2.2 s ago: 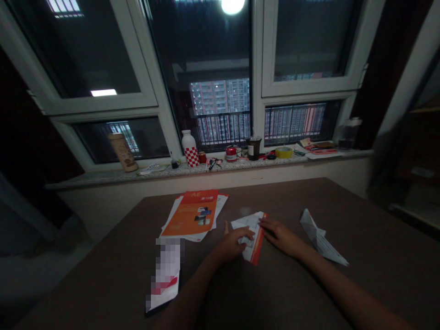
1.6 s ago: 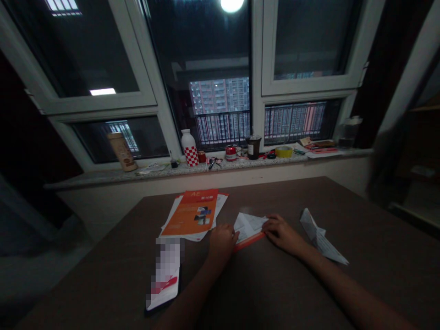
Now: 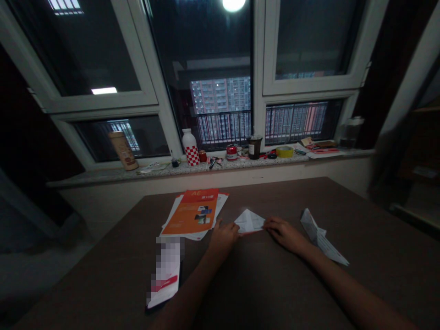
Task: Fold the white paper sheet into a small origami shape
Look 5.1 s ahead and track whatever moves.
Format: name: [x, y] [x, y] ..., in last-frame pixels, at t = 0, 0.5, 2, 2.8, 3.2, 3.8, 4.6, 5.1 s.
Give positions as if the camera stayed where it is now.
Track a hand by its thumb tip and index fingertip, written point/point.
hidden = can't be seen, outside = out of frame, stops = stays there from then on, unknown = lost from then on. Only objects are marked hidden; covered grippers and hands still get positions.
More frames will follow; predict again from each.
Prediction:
folded white paper with red stripe: [249, 222] [250, 222] [250, 223] [249, 229] [249, 232] stops
left hand: [240, 233]/[239, 232] [237, 229]/[239, 232] [239, 229]/[240, 230] [248, 235]/[250, 232] [249, 239]/[250, 234] [252, 242]/[250, 230] [251, 236]/[251, 227] [251, 237]/[251, 229]
right hand: [269, 230]/[261, 230] [269, 225]/[263, 224] [266, 228]/[261, 226] [263, 233]/[252, 230] stops

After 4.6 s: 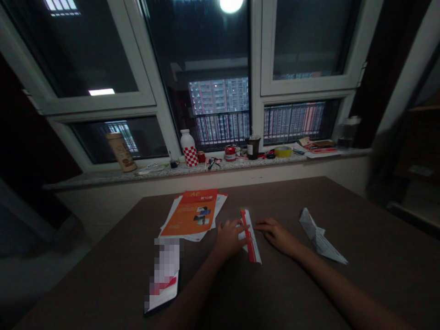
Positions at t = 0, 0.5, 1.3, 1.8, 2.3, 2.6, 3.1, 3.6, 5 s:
right hand: [264, 232]/[253, 229] [265, 233]/[251, 230] [264, 229]/[255, 228] [255, 230]/[255, 229] [255, 231]/[256, 229] [255, 234]/[256, 229] [256, 239]/[255, 231] [256, 246]/[255, 232] [256, 253]/[255, 235]

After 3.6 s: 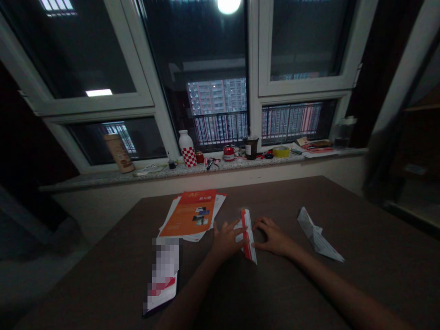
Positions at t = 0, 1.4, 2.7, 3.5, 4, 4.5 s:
folded white paper with red stripe: [246, 235] [245, 230] stops
right hand: [254, 245]/[254, 231] [254, 252]/[253, 234] [255, 238]/[252, 229] [252, 241]/[253, 228] [253, 255]/[251, 228] [253, 244]/[252, 230]

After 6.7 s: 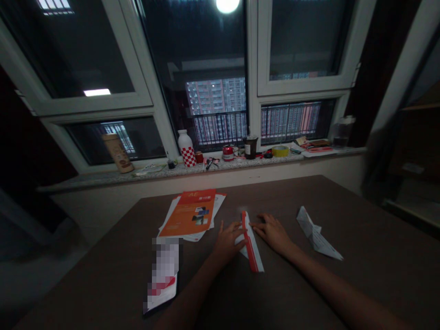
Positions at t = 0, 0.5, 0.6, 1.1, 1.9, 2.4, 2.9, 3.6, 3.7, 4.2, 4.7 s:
folded white paper with red stripe: [248, 240] [249, 240] [249, 240] [250, 240] [250, 241] [251, 247] [250, 249] [247, 253] [247, 253] [248, 251] [251, 249]
left hand: [246, 241]/[248, 231] [246, 242]/[248, 233] [246, 242]/[249, 232] [246, 242]/[248, 231] [245, 243]/[248, 231] [246, 242]/[248, 238] [246, 243]/[248, 239] [246, 243]/[247, 242] [246, 243]/[247, 242] [246, 241]/[248, 239] [248, 244]/[251, 232]

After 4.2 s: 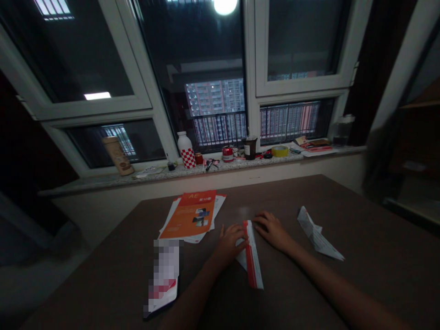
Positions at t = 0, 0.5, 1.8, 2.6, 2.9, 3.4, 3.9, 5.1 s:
folded white paper with red stripe: [249, 252] [252, 250] [248, 239] [245, 233] [244, 230] stops
left hand: [247, 242]/[249, 240] [248, 245]/[251, 233] [246, 235]/[249, 228] [247, 237]/[247, 223] [246, 234]/[246, 222] [247, 238]/[248, 227] [245, 234]/[246, 223] [244, 236]/[244, 225]
right hand: [257, 228]/[252, 222] [255, 231]/[253, 229] [256, 240]/[252, 232] [255, 243]/[252, 230] [255, 244]/[251, 231] [256, 244]/[252, 231] [255, 244]/[251, 231] [256, 241]/[252, 237]

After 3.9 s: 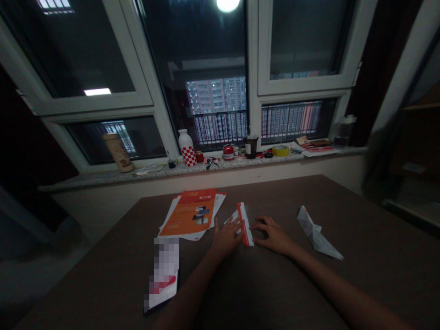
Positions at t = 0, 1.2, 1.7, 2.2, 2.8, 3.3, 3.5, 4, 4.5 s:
folded white paper with red stripe: [241, 224] [242, 226] [243, 230] [245, 236] [245, 241] [245, 243] [245, 243] [245, 244] [245, 236]
left hand: [244, 232]/[245, 222] [243, 234]/[244, 224] [245, 240]/[246, 228] [247, 238]/[248, 227] [247, 247]/[250, 232] [247, 248]/[250, 233] [247, 249]/[250, 233] [248, 250]/[250, 234] [246, 238]/[242, 222]
right hand: [254, 242]/[250, 230] [255, 239]/[251, 235] [254, 232]/[251, 231] [255, 237]/[250, 236] [256, 228]/[251, 226] [256, 225]/[252, 218] [257, 225]/[252, 217] [257, 225]/[253, 216] [254, 232]/[251, 224]

